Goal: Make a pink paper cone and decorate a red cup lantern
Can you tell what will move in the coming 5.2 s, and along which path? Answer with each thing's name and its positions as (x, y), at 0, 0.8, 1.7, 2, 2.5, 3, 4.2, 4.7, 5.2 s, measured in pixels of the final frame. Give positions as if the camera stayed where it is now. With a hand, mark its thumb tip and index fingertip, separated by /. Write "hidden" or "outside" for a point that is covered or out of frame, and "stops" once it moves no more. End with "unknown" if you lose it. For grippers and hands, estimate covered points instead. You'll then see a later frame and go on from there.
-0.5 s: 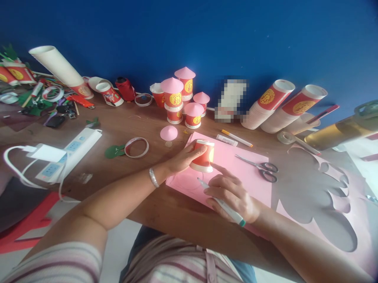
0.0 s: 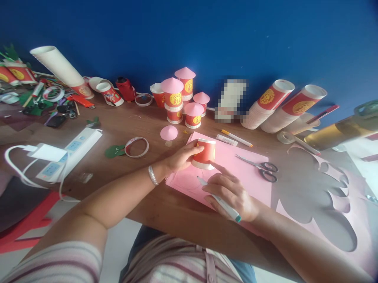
red paper cup with gold emblem and white rim: (204, 154) (204, 153) (213, 144) (218, 141) (218, 144) (217, 142) stops
white marker with green end: (221, 201) (230, 194) (228, 168) (231, 163) (232, 163) (237, 162) (232, 164) (232, 164) (232, 172)
left hand: (205, 145)/(211, 147) (206, 148)/(213, 147) (214, 144)/(218, 142) (221, 152)/(226, 143) (223, 161)/(228, 144) (223, 159)/(231, 143) (222, 158)/(229, 148) (221, 161)/(228, 143) (223, 155)/(223, 146)
right hand: (207, 196)/(203, 193) (215, 188)/(211, 185) (220, 168)/(216, 163) (228, 163)/(220, 159) (229, 164)/(220, 158) (224, 162)/(226, 154) (229, 163)/(221, 159) (231, 163)/(221, 158) (222, 169)/(221, 168)

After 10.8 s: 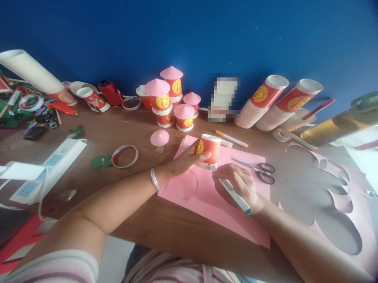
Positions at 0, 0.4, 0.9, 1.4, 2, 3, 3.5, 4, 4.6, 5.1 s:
white marker with green end: (232, 191) (231, 191) (234, 189) (234, 189) (234, 190) (234, 197) (235, 197) (232, 187) (236, 183) (232, 184)
left hand: (212, 152)/(215, 147) (214, 154)/(217, 147) (212, 154)/(214, 150) (211, 153)/(215, 150) (212, 152)/(217, 146) (211, 151)/(216, 146) (207, 146)/(215, 142) (204, 143)/(212, 141) (204, 142)/(210, 140) (203, 141)/(212, 142)
right hand: (218, 175)/(214, 177) (218, 174)/(213, 175) (220, 172)/(217, 175) (221, 171)/(217, 175) (221, 172)/(217, 176) (218, 177)/(214, 181) (218, 180)/(218, 182) (219, 177)/(216, 176) (223, 172)/(221, 171) (219, 175)/(216, 173)

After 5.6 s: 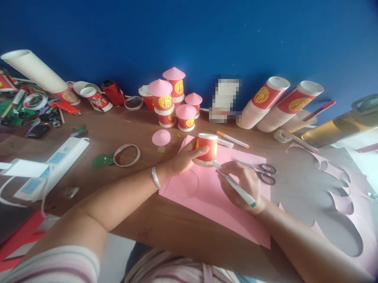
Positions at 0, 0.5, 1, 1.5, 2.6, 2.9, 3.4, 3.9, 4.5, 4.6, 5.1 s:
white marker with green end: (234, 185) (229, 187) (230, 188) (230, 188) (230, 188) (230, 187) (230, 187) (230, 187) (230, 188) stops
right hand: (221, 174)/(220, 173) (216, 178)/(215, 179) (220, 175)/(218, 178) (220, 174)/(218, 178) (220, 175)/(217, 179) (220, 174)/(217, 178) (220, 174)/(217, 178) (221, 175)/(219, 179) (221, 175)/(218, 180) stops

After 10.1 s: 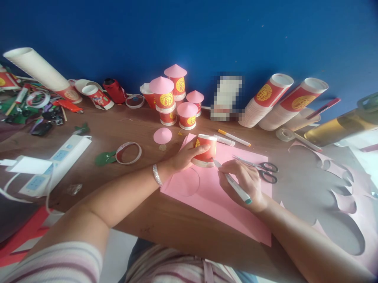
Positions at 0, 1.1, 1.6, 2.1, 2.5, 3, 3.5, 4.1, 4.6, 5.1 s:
white marker with green end: (233, 182) (231, 184) (230, 184) (231, 185) (230, 185) (229, 186) (233, 189) (228, 190) (230, 189) (227, 193)
right hand: (225, 170)/(221, 174) (223, 171)/(220, 177) (222, 172)/(220, 178) (224, 171)/(220, 180) (223, 173)/(220, 180) (222, 174)/(218, 180) (222, 175)/(219, 179) (217, 180)/(213, 182) (219, 177)/(214, 180) (215, 182)/(212, 184)

